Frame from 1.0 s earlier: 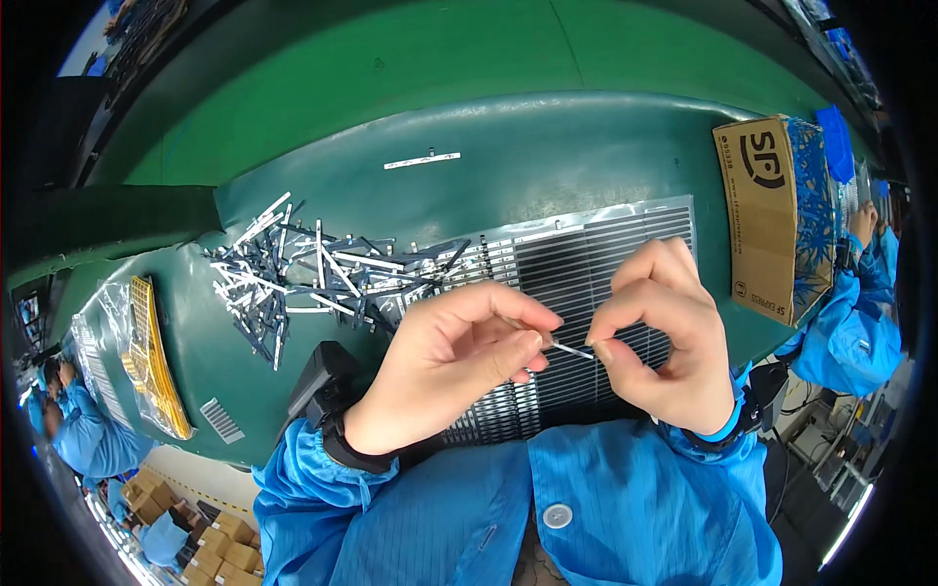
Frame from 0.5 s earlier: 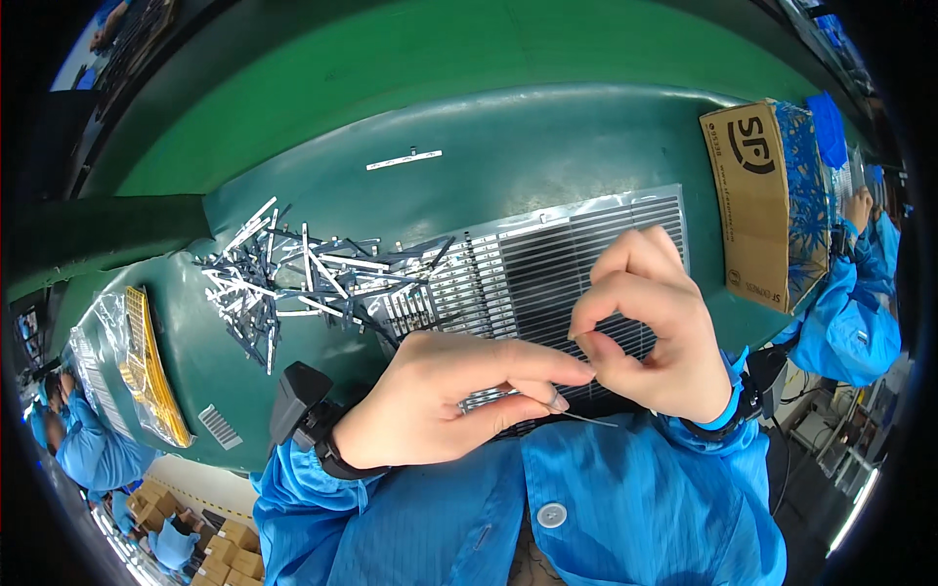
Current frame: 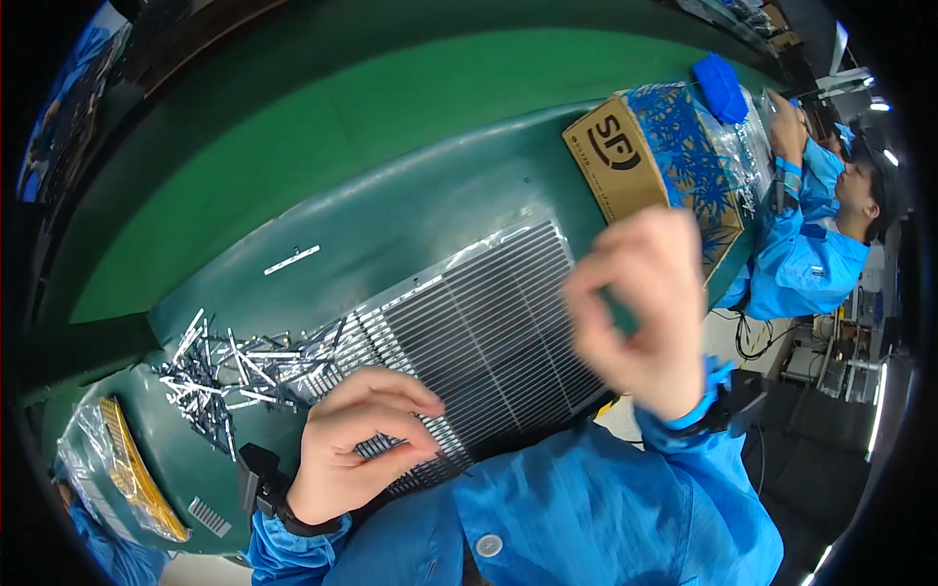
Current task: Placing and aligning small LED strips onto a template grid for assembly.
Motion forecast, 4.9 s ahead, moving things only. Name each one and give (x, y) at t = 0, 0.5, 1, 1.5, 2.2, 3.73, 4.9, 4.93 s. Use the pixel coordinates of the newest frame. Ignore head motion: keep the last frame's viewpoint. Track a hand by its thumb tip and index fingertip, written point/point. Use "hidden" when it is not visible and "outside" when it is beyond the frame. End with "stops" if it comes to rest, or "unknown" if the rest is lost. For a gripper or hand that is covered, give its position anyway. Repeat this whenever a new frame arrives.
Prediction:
small white LED strip: (451, 456) (452, 429) (444, 404) (442, 382) (436, 372) (449, 326) (435, 318) (434, 318)
left hand: (440, 449)/(434, 442) (427, 429)/(424, 419) (418, 415)/(405, 369) (418, 401)/(386, 366) (394, 391)/(369, 372) (360, 364)/(385, 337) stops
right hand: (589, 302)/(587, 295) (701, 223)/(698, 219) (750, 223)/(734, 216) (466, 383)/(464, 364) (466, 389)/(466, 358) (468, 311)/(481, 307) (467, 308)/(484, 298) (468, 308)/(484, 298)

